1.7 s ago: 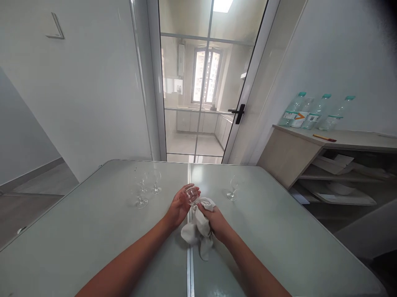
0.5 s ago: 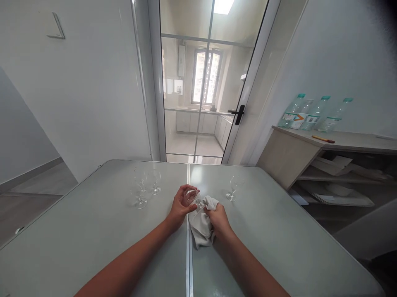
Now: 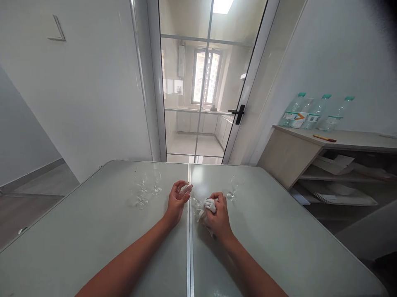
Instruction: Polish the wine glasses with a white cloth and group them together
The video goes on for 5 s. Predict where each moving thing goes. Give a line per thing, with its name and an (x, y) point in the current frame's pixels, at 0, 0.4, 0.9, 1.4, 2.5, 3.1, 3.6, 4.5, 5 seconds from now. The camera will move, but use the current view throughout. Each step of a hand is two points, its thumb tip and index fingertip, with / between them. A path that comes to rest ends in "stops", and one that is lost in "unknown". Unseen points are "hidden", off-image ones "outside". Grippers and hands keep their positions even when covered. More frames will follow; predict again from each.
white cloth: (209, 210) (212, 235) (215, 211) hidden (252, 203) (193, 194) (172, 176) (210, 215) (205, 207)
clear wine glass: (189, 196) (191, 197) (214, 202) hidden (250, 189) (246, 190) stops
clear wine glass: (156, 179) (156, 179) (156, 179) (156, 179) (156, 179) (156, 179) (164, 181) (192, 206) (183, 192)
left hand: (189, 195)/(184, 184) (191, 197)/(187, 185) (189, 200)/(196, 189) (193, 196)/(198, 198) (194, 197)/(198, 201) (190, 193)/(193, 196) (188, 192)/(189, 196) (202, 206)/(199, 203) (190, 192)/(186, 188)
right hand: (208, 208)/(206, 210) (201, 209)/(198, 202) (216, 207)/(214, 208) unknown

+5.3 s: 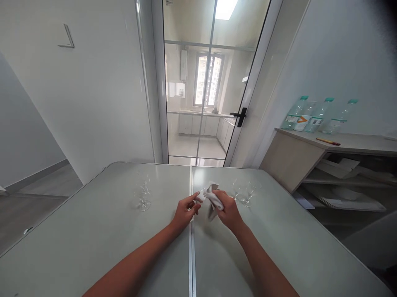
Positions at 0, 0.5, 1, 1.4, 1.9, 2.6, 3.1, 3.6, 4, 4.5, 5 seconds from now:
white cloth: (212, 200) (211, 219) (212, 216) (212, 215) (212, 215) (211, 211) (211, 209) (212, 207) (215, 210) (205, 195) (206, 183)
clear wine glass: (198, 202) (200, 212) (201, 209) (198, 213) (202, 207) (199, 211) (200, 206) (199, 210) (200, 216) (199, 211) (197, 206)
left hand: (200, 204)/(200, 193) (203, 213)/(206, 205) (205, 216)/(204, 202) (199, 210)/(207, 212) (205, 213)/(204, 199) (200, 211)/(207, 206) (204, 213)/(203, 198) (202, 210)/(206, 203) (202, 209)/(211, 208) (201, 210)/(204, 212) (201, 206)/(197, 211)
right hand: (214, 201)/(210, 195) (210, 207)/(203, 197) (213, 194)/(209, 195) (210, 202)/(202, 197) (220, 189)/(213, 191) (216, 193)/(208, 194) (213, 194)/(207, 193) (214, 196)/(208, 194) (212, 199)/(209, 202) (218, 189)/(207, 187) (196, 212)/(189, 203)

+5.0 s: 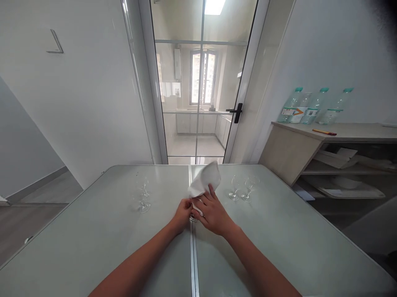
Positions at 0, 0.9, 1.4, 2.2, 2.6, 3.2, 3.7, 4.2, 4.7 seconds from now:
white cloth: (204, 181) (201, 184) (210, 211) (199, 205) (202, 213) (194, 207) (194, 213) (193, 214) (200, 207)
clear wine glass: (196, 205) (196, 205) (200, 211) (197, 195) (196, 198) (191, 200) (192, 199) (191, 199) (186, 196)
left hand: (200, 204)/(197, 210) (199, 204)/(197, 209) (205, 213)/(201, 219) (197, 201)/(199, 207) (193, 195)/(192, 202) (192, 194)/(193, 193) (190, 193)/(194, 192) (187, 192)/(192, 191) (176, 189)/(182, 184)
right hand: (195, 211)/(188, 202) (201, 206)/(190, 194) (206, 194)/(205, 201) (196, 202)/(202, 203) (200, 203)/(202, 203) (197, 211)/(195, 205) (196, 211)/(195, 209) (194, 211)/(194, 210) (207, 194)/(205, 196)

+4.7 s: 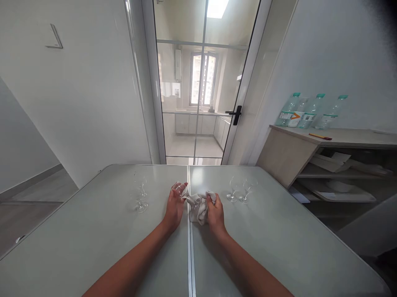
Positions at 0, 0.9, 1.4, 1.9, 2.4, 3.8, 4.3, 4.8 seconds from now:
white cloth: (198, 208) (197, 214) (205, 216) (209, 217) (201, 211) (270, 240) (180, 205) (197, 217)
clear wine glass: (184, 196) (192, 200) (194, 201) (190, 199) (195, 204) (253, 200) stops
clear wine glass: (138, 199) (138, 199) (138, 199) (138, 199) (138, 199) (138, 199) (138, 198) (166, 208)
left hand: (174, 189)/(181, 184) (192, 205)/(188, 189) (192, 209)/(191, 191) (188, 199)/(185, 188) (194, 215)/(195, 192) (194, 202)/(200, 202) unknown
right hand: (206, 195)/(204, 197) (201, 200)/(202, 200) (202, 201)/(203, 203) (203, 209)/(197, 197) (201, 211)/(201, 214) (254, 216)/(259, 217) (146, 206)/(142, 191) (174, 197)/(180, 199)

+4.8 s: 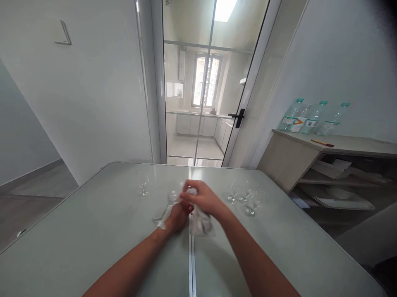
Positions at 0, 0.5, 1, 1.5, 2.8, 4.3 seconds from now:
white cloth: (200, 218) (214, 215) (213, 199) (207, 210) (208, 216) (218, 196)
clear wine glass: (171, 208) (195, 205) (198, 204) (200, 214) (203, 217) (200, 205)
right hand: (178, 197)/(183, 199) (217, 204)/(212, 189) (215, 201)/(217, 201) (207, 214)/(200, 197) (211, 204)/(204, 205) (229, 191)/(222, 185)

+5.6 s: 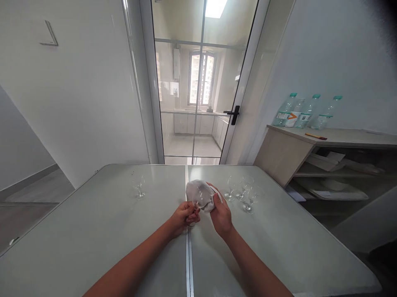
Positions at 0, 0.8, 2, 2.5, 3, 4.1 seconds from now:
white cloth: (202, 195) (202, 205) (194, 202) (192, 219) (193, 222) (194, 215)
clear wine glass: (198, 204) (197, 211) (194, 199) (191, 202) stops
left hand: (195, 206)/(196, 215) (199, 215)/(198, 221) (195, 204)/(190, 196) (188, 199)/(191, 191) stops
right hand: (216, 193)/(207, 185) (198, 211)/(197, 213) (195, 204)/(193, 202) (193, 212)/(194, 213) (193, 210)/(191, 213) (193, 212)/(194, 214)

